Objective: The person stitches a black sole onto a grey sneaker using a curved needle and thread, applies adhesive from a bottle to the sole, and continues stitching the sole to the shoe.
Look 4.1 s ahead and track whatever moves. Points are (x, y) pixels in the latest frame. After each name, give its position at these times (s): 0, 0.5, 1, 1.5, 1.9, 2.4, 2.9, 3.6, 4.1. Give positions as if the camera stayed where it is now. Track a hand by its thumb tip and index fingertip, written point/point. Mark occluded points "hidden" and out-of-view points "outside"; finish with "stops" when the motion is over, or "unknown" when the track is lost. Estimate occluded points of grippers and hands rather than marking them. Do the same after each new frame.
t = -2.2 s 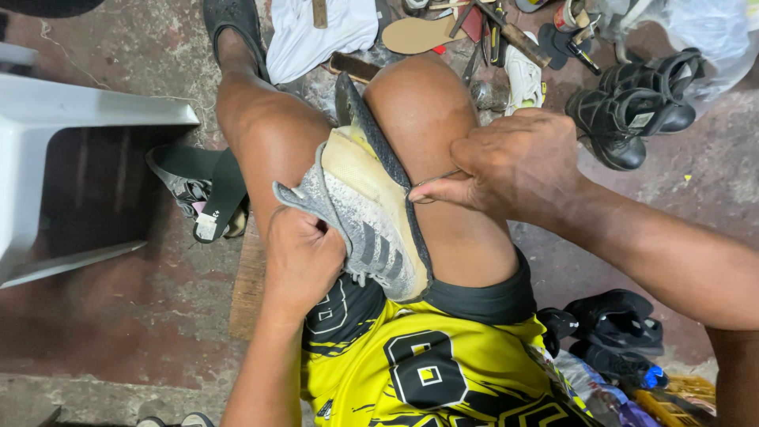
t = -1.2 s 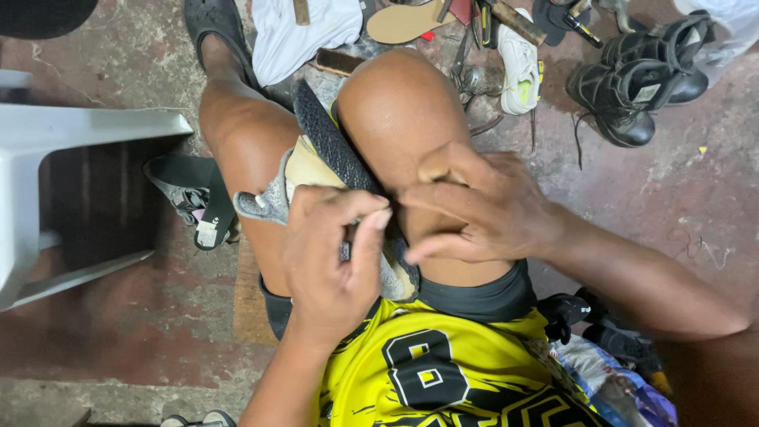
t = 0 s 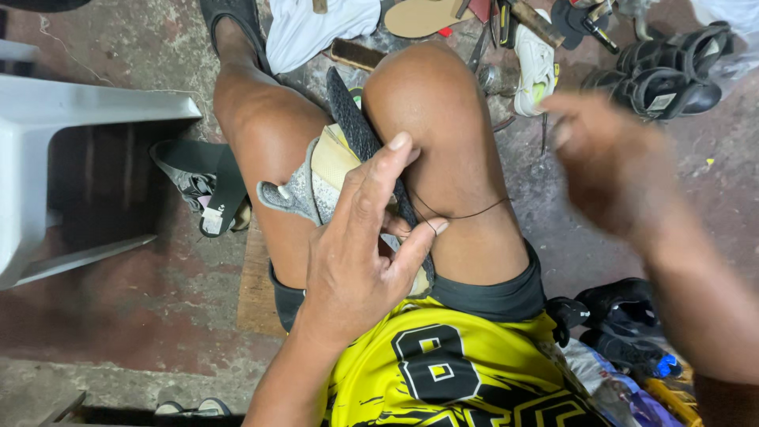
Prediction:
grey sneaker with black sole: (337, 176) (364, 200) (363, 202) (361, 201) (354, 202) (361, 201) stops
wooden-handled stitching needle: (487, 211) (489, 210) (448, 203) (443, 192) (438, 195) (451, 193) (465, 192) (459, 180) (403, 204)
black thread: (457, 216) (438, 197) (427, 188) (303, 227) (410, 178) (410, 175) (245, 212) hidden hidden
left hand: (441, 225)/(401, 137) (302, 226)/(290, 209) (333, 230)/(324, 241) (171, 259)/(184, 301) (289, 225)/(274, 215) (323, 224)/(307, 239) (308, 218)/(298, 251) (322, 224)/(316, 207) (326, 222)/(318, 209)
right hand: (572, 134)/(558, 111) (471, 210)/(455, 169) (389, 227)/(409, 159) (389, 214)/(405, 156) (392, 218)/(401, 143) (469, 218)/(452, 144) (430, 201)/(430, 187) (429, 188)/(427, 175) (418, 194)/(415, 186)

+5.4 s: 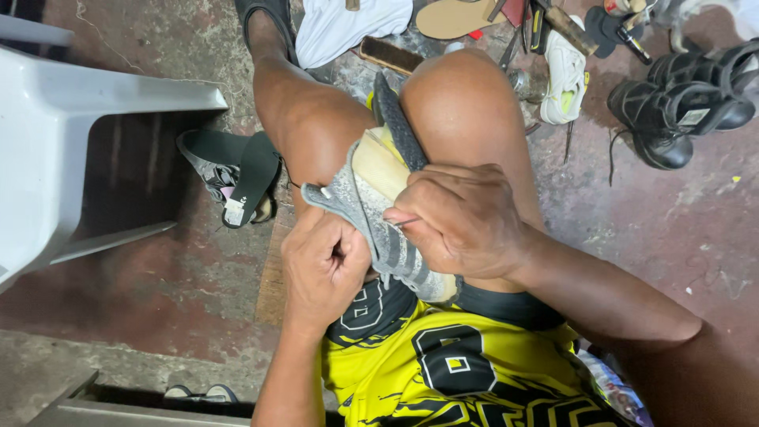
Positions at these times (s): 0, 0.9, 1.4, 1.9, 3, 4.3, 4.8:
grey sneaker with black sole: (379, 196) (393, 187) (391, 186) (387, 196) stops
wooden-handled stitching needle: hidden (460, 106) (460, 106) (599, 117) (473, 220) hidden hidden
black thread: hidden (427, 170) (294, 199) (469, 166) (481, 173) (472, 160) (472, 160)
left hand: (360, 231)/(345, 245) (443, 194)/(364, 161) (443, 209)/(385, 175) (431, 209)/(373, 180) (431, 222)/(376, 174) (439, 214)/(386, 184) (435, 210)/(385, 180)
right hand: (398, 221)/(401, 212) (445, 135)/(444, 155) (426, 121)/(437, 151) (601, 101)/(553, 116) (482, 219)/(454, 199) (488, 239)/(450, 190) (477, 216)/(450, 192)

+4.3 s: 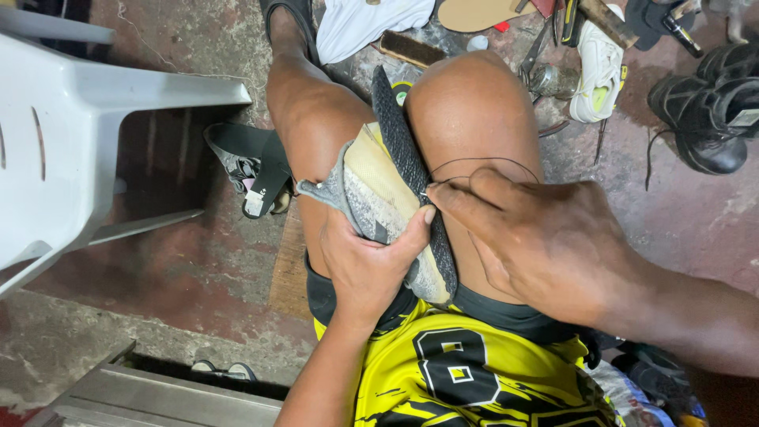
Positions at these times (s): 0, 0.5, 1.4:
right hand: (480, 240)/(439, 188) (466, 216)/(436, 191) (451, 205)/(428, 189)

